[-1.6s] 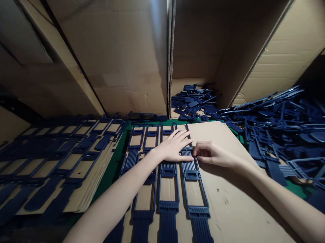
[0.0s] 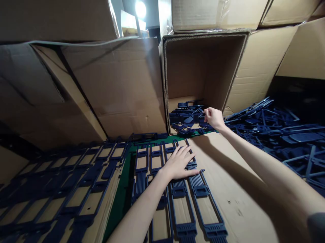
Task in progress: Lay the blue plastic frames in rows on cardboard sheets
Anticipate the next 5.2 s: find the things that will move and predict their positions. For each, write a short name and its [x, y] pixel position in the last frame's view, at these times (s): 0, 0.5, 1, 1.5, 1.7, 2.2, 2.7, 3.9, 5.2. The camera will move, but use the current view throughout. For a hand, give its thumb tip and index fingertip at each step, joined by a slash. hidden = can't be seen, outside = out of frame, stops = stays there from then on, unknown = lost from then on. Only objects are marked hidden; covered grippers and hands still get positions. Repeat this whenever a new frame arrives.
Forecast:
short blue plastic frame: [208, 118] [221, 146] [229, 169] [227, 169] [219, 162] [212, 158] [210, 159] stops
right hand: [205, 110]/[203, 115] [217, 128]/[213, 131] [209, 134]/[208, 136] [204, 154]/[208, 155] [204, 151]/[204, 153] [201, 150]/[196, 151] [198, 151]/[194, 151] [231, 139]/[226, 137] [203, 157]/[194, 143]

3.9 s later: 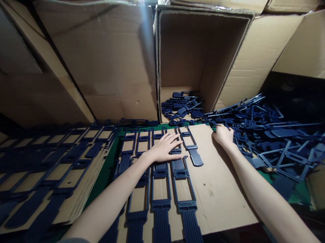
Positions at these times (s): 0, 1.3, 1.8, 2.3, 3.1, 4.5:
long blue plastic frame: hidden [173, 137] [179, 132] [205, 133] [206, 162] [209, 186]
right hand: [217, 132]/[214, 130] [187, 145]/[180, 132] [187, 139]/[185, 135] [206, 121]/[195, 127] [196, 142]/[196, 139] [198, 152]/[203, 153]

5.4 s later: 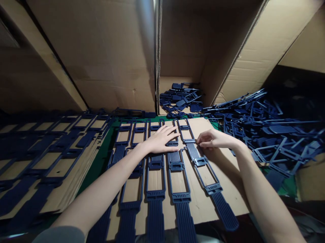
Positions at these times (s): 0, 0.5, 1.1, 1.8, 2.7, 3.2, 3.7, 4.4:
long blue plastic frame: [206, 176] [206, 177] [199, 177] [199, 175] [199, 175] [198, 175] [197, 172] [198, 172]
right hand: [199, 146]/[198, 145] [201, 148]/[200, 148] [199, 149]/[201, 149] [193, 136]/[190, 134] [196, 158]/[184, 139] [197, 168]/[182, 137] [196, 165]/[181, 135] [219, 126]/[225, 121]

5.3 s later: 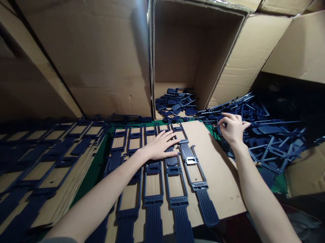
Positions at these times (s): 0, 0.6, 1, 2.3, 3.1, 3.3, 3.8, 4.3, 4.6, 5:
short blue plastic frame: [225, 128] [207, 135] [206, 138] [197, 140] stops
long blue plastic frame: hidden hidden hidden hidden [224, 137] [222, 135] [205, 135] [207, 137] [211, 134] [231, 159]
right hand: [223, 125]/[219, 126] [199, 131]/[195, 133] [205, 137]/[206, 133] [197, 132]/[197, 131] [219, 131]/[219, 128] [219, 124]/[218, 122] [197, 132]/[196, 130] [202, 130]/[201, 129] [210, 123]/[210, 121] [228, 147]/[229, 143]

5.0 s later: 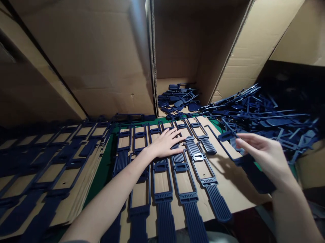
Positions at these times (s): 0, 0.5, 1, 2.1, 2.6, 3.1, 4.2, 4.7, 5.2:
long blue plastic frame: [241, 154] [237, 176] [224, 170] stops
right hand: [237, 141]/[236, 137] [232, 162]/[229, 155] [227, 157]/[225, 155] [183, 119]/[187, 124] [188, 126]/[192, 132] [190, 127]/[194, 132] [189, 128]/[191, 128] [194, 124]/[195, 127] [217, 157]/[213, 155]

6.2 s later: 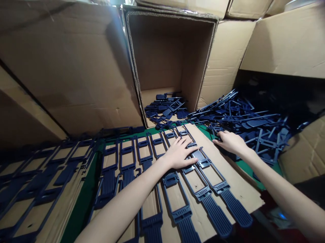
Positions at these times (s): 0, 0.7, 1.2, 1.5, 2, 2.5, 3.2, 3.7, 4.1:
short blue plastic frame: [223, 140] [231, 134] [209, 134] [209, 143] [206, 142] stops
right hand: [213, 139]/[218, 138] [226, 128]/[223, 127] [203, 135]/[204, 135] [202, 137]/[206, 143] [200, 135]/[200, 139] [202, 136]/[201, 139] [202, 138]/[200, 139] [207, 130]/[205, 127] [218, 133]/[212, 130]

